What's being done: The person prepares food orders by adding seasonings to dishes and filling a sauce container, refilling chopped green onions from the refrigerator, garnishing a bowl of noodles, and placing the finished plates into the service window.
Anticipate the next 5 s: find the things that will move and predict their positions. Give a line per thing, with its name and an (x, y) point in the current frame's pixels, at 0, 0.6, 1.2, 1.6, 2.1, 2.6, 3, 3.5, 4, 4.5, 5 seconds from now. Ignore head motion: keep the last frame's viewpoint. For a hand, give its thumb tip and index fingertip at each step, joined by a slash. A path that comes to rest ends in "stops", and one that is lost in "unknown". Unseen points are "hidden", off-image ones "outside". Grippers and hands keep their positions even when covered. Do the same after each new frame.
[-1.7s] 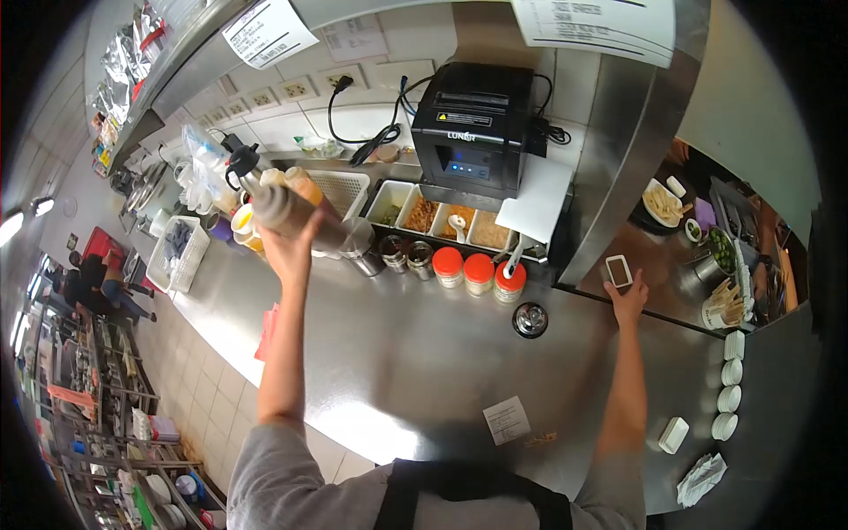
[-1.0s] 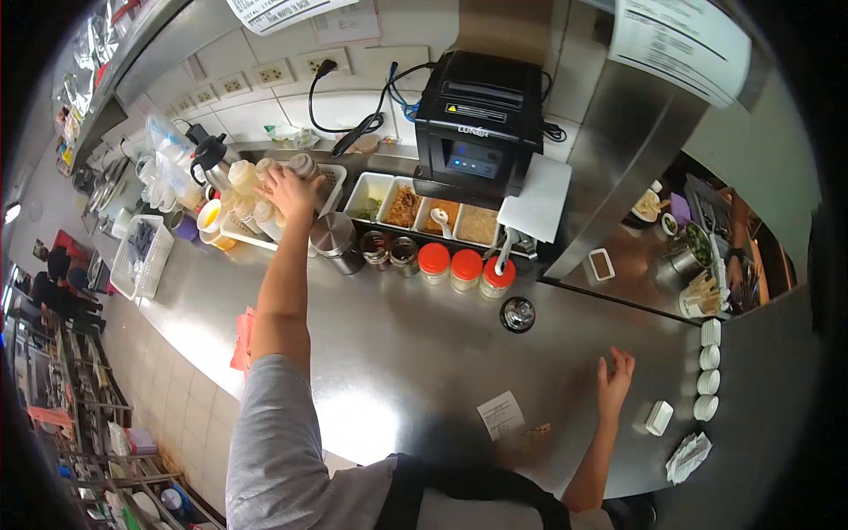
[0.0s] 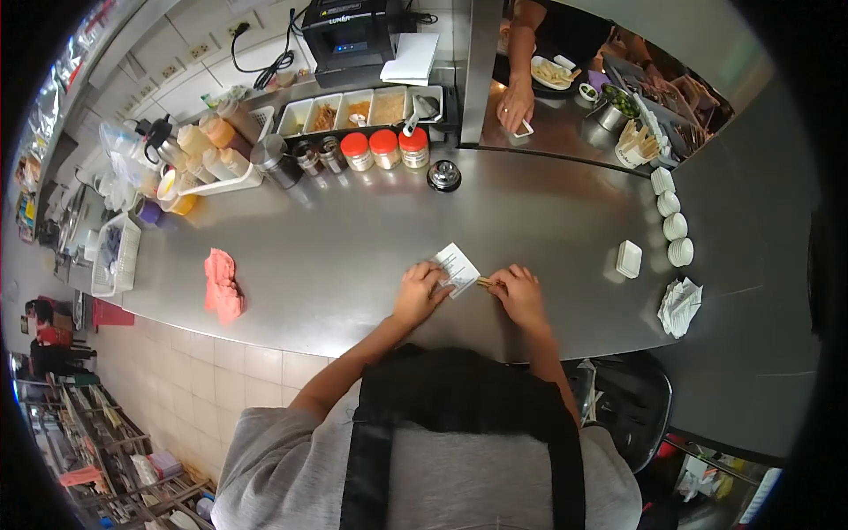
white paper order ticket: (456, 269) (455, 265) (458, 267) (458, 269) outside outside outside stops
wooden clothespin: (486, 282) (456, 287) (461, 292) (508, 263) (509, 265) (515, 270) (523, 272) (528, 271) (528, 271) (526, 270) (460, 253)
white rectangular green onion container: (295, 118) (295, 118) (295, 118) (295, 118) (295, 118) (295, 118) (295, 118) (296, 113) (298, 111) (284, 103) (362, 265)
left hand: (449, 288)/(445, 277) (448, 291)/(445, 271) (449, 291)/(447, 270) (446, 292)/(449, 274) outside outside (273, 101)/(272, 99) (300, 126)/(295, 125) (302, 116)/(297, 117) (295, 120)/(289, 120) (362, 298)/(360, 288)
right hand: (495, 289)/(496, 280) (458, 291)/(461, 286) (464, 295)/(469, 292) (511, 267)/(515, 268) (515, 270)/(520, 269) (521, 275)/(526, 272) (524, 274)/(528, 268) (522, 268)/(529, 264) (523, 265)/(531, 261) (521, 266)/(529, 263) (442, 253)/(444, 239)

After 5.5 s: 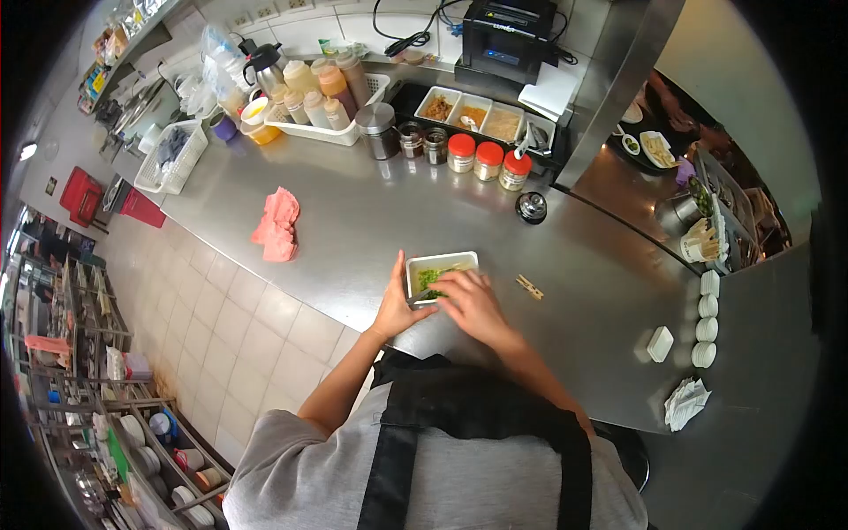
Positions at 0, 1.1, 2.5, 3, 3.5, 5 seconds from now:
white rectangular green onion container: (441, 277) (359, 311) (124, 279) (104, 262) (93, 239) (80, 231)
metal spoon: hidden (349, 304) (125, 272) (105, 258) (94, 237) (80, 229)
left hand: (438, 313)/(401, 252) (365, 342)/(320, 309) (125, 281)/(110, 287) (103, 264)/(93, 268) (93, 240)/(85, 244) (80, 229)/(75, 233)
right hand: (442, 303)/(437, 288) (358, 301)/(353, 299) (110, 233)/(113, 237) (204, 248)/(209, 247) (173, 235)/(178, 235) (106, 214)/(107, 216)

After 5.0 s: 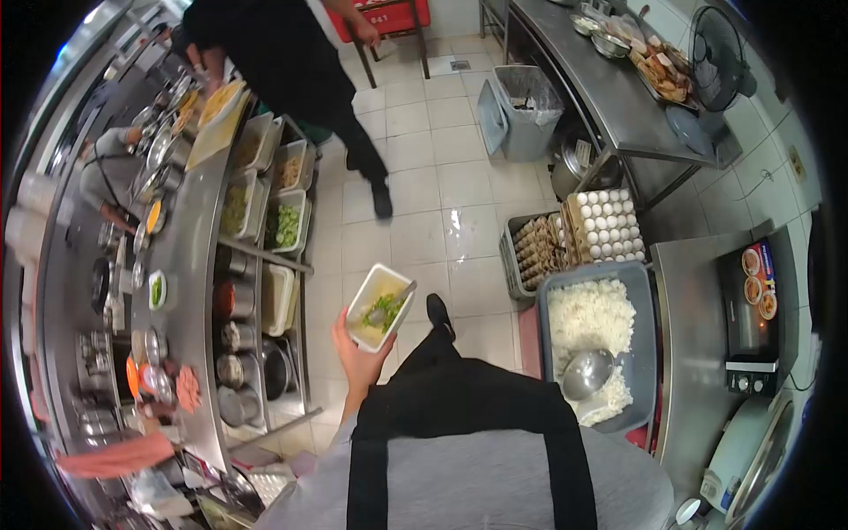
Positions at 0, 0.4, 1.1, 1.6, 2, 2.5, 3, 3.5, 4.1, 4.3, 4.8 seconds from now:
white rectangular green onion container: (379, 307) (430, 36) (337, 58) outside (292, 25) outside (249, 18) (238, 9) (231, 16) (232, 12) outside
metal spoon: (390, 306) (439, 60) (343, 60) outside (295, 24) (273, 1) (252, 18) (241, 10) (233, 16) (235, 13) (249, 0)
left hand: (395, 334)/(348, 308) (432, 82)/(402, 51) (348, 67)/(320, 66) (325, 5)/(306, 4) (299, 25)/(282, 29) (273, 6)/(261, 5) (254, 19)/(243, 22) (240, 14)/(233, 13) (233, 18)/(226, 19) (234, 16)/(228, 16) (245, 2)/(243, 0)
right hand: (500, 294)/(497, 297) (528, 280)/(526, 286) (484, 127)/(486, 133) (434, 83)/(438, 89) (340, 25)/(341, 28) (312, 45)/(313, 48) (300, 37)/(302, 38) (271, 28)/(273, 30) (240, 10)/(239, 11) (239, 8)/(239, 10) outside

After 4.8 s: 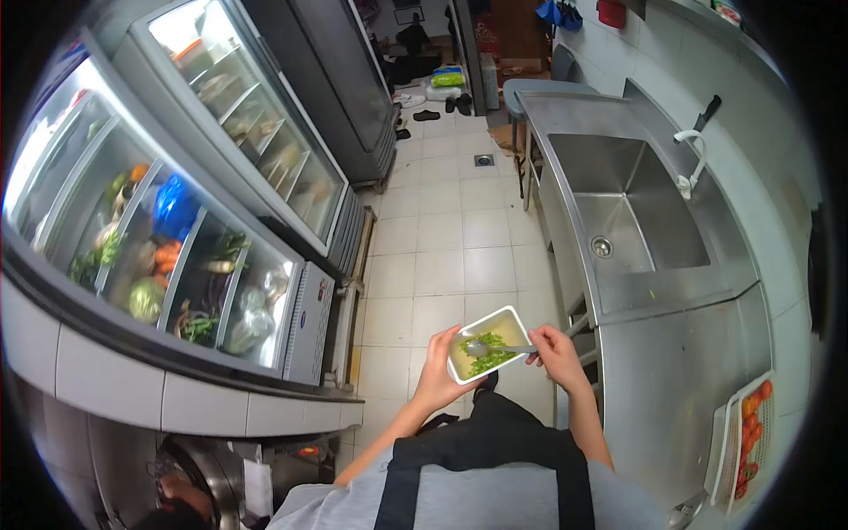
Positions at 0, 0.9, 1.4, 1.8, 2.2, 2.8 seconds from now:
white rectangular green onion container: (488, 344) (495, 91) (538, 95) (503, 67) (469, 50) hidden
metal spoon: (501, 348) (510, 112) (550, 111) hidden hidden hidden
left hand: (484, 377)/(460, 327) (428, 123)/(428, 109) (383, 105)/(381, 98) (327, 85)/(326, 81) (281, 58)/(274, 56) (280, 57)/(277, 58)
right hand: (531, 336)/(529, 344) (521, 118)/(521, 122) (556, 112)/(555, 118) (520, 67)/(536, 68) (399, 73)/(400, 70) (377, 71)/(374, 71)

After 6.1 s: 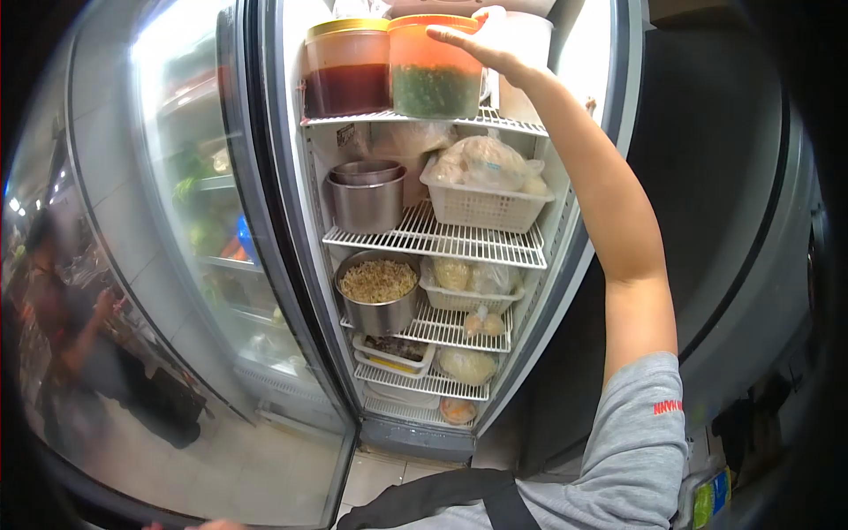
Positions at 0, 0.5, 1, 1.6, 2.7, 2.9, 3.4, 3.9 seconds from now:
glass refrigerator door: (179, 291) (149, 298) (149, 298) hidden hidden hidden hidden hidden
clear round tub of chopped green onions: (436, 74) (431, 191) outside hidden hidden hidden hidden hidden
round orange lid: (433, 24) (568, 119) outside hidden hidden hidden hidden hidden
left hand: (203, 525)/(154, 529) (289, 352)/(384, 290) outside/(569, 520) unknown
right hand: (432, 37)/(477, 18) (501, 148)/(573, 83) outside unknown

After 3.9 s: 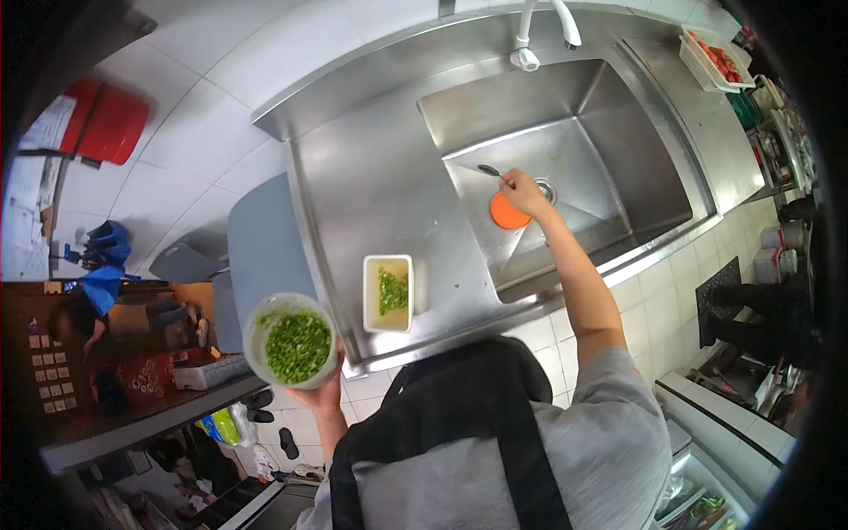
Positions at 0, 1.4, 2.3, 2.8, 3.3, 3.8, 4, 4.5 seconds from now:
white rectangular green onion container: (388, 293) (388, 293) (386, 305) (367, 354) stops
metal spoon: (493, 172) (472, 196) (385, 269) (324, 311) (338, 306) (366, 304) (339, 303) hidden
clear round tub of chopped green onions: (292, 342) (292, 334) (292, 338) (309, 321) (311, 314) (317, 315) stops
round orange lid: (510, 209) (425, 219) (402, 253) stops
left hand: (273, 374)/(292, 333) (259, 382)/(276, 339) (262, 385)/(276, 344) (266, 352)/(284, 322) (263, 337)/(282, 310) (265, 331)/(282, 309) stops
right hand: (501, 188)/(503, 188) (470, 206)/(468, 212) (401, 287)/(395, 258) (366, 299)/(334, 298) (362, 303)/(336, 309) (396, 295)/(375, 297) (371, 302)/(349, 303) (378, 303)/(353, 306)

